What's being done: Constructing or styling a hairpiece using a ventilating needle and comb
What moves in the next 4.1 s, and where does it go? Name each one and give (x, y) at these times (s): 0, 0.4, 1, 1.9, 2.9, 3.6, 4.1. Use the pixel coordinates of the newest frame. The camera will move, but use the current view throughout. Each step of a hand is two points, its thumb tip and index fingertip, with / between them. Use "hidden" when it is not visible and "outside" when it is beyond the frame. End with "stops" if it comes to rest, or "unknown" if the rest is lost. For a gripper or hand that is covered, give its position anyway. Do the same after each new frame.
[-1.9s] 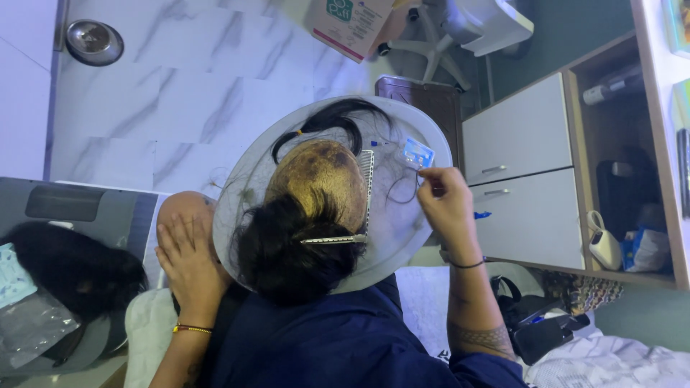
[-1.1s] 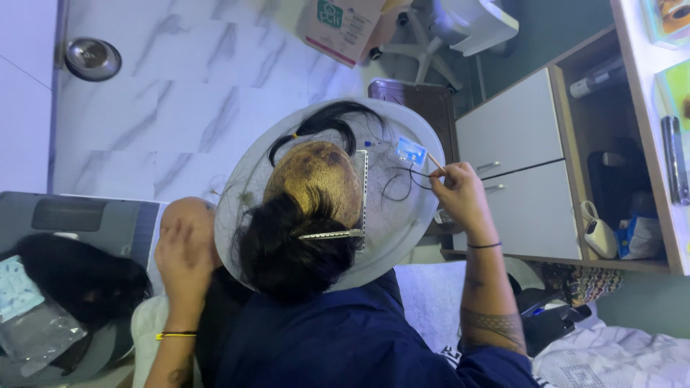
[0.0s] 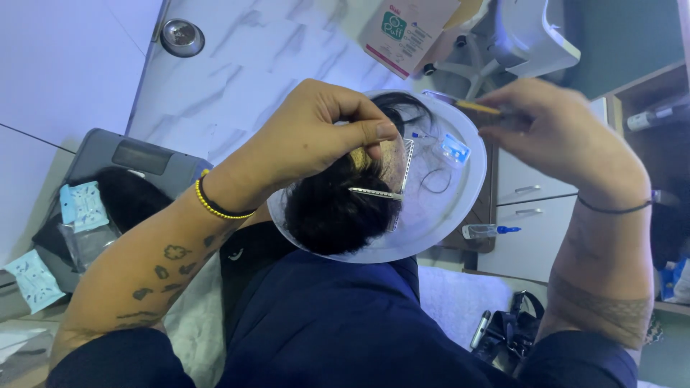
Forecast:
yellow-handled ventilating needle: (474, 107) (427, 135) (393, 192) hidden (503, 160) (429, 180) (426, 181)
thin strand of black hair: (429, 146) (409, 128) (379, 128) (342, 128) hidden hidden hidden
left hand: (394, 132)/(392, 144) (407, 132)/(401, 147) (399, 140)/(410, 151) (363, 129)/(357, 118) (351, 217)/(355, 218) stops
right hand: (481, 133)/(477, 108) (426, 135)/(418, 104) (400, 135)/(380, 112) (376, 104)/(367, 89) (499, 160)/(473, 169) (417, 180)/(423, 181) (409, 185)/(419, 181)

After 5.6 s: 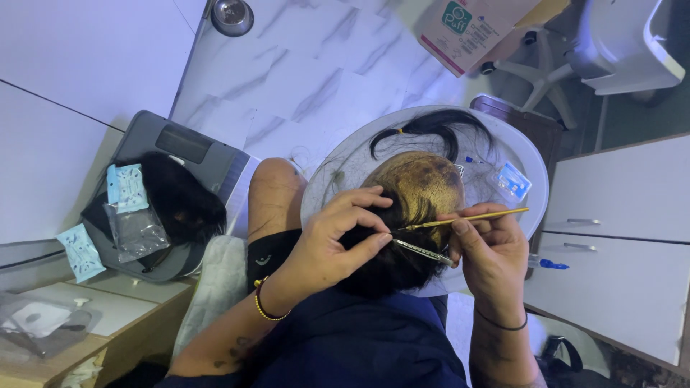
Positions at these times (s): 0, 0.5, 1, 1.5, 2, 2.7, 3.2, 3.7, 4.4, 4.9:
yellow-handled ventilating needle: (466, 219) (463, 217) (470, 216) (470, 222) (510, 188) (479, 232) (469, 216) stops
left hand: (389, 237)/(384, 231) (384, 223)/(381, 223) (389, 223)/(385, 224) (386, 221)/(385, 224) (396, 265)/(397, 265) (401, 275)/(397, 277) (402, 276)/(396, 276) (389, 253)/(385, 251) (386, 228)/(383, 228) (383, 219)/(380, 222)
right hand: (459, 222)/(467, 212) (458, 219)/(467, 211) (465, 216)/(476, 210) (467, 225)/(478, 218) (503, 187)/(511, 186) (466, 235)/(482, 232) (466, 219)/(473, 215) (458, 226)/(470, 216) (460, 221)/(469, 211) (464, 219)/(475, 208)

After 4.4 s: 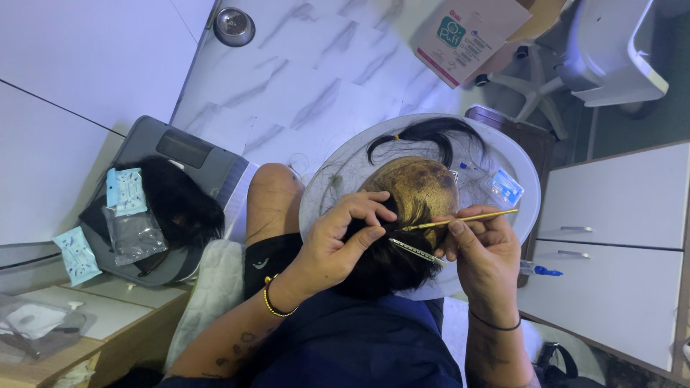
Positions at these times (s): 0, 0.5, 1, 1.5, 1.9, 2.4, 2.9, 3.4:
yellow-handled ventilating needle: (460, 220) (464, 217) (465, 223) (470, 217) (471, 176) (511, 208) (524, 235) (474, 234)
left hand: (384, 227)/(381, 227) (381, 219)/(378, 222) (387, 223)/(383, 225) (387, 220)/(383, 223) (384, 241)/(382, 244) (399, 271)/(391, 274) stops
right hand: (455, 223)/(464, 214) (459, 221)/(470, 210) (462, 224)/(472, 217) (468, 216)/(477, 213) (465, 176)/(476, 174) (503, 203)/(506, 207) (527, 245)/(519, 232) (476, 236)/(481, 230)

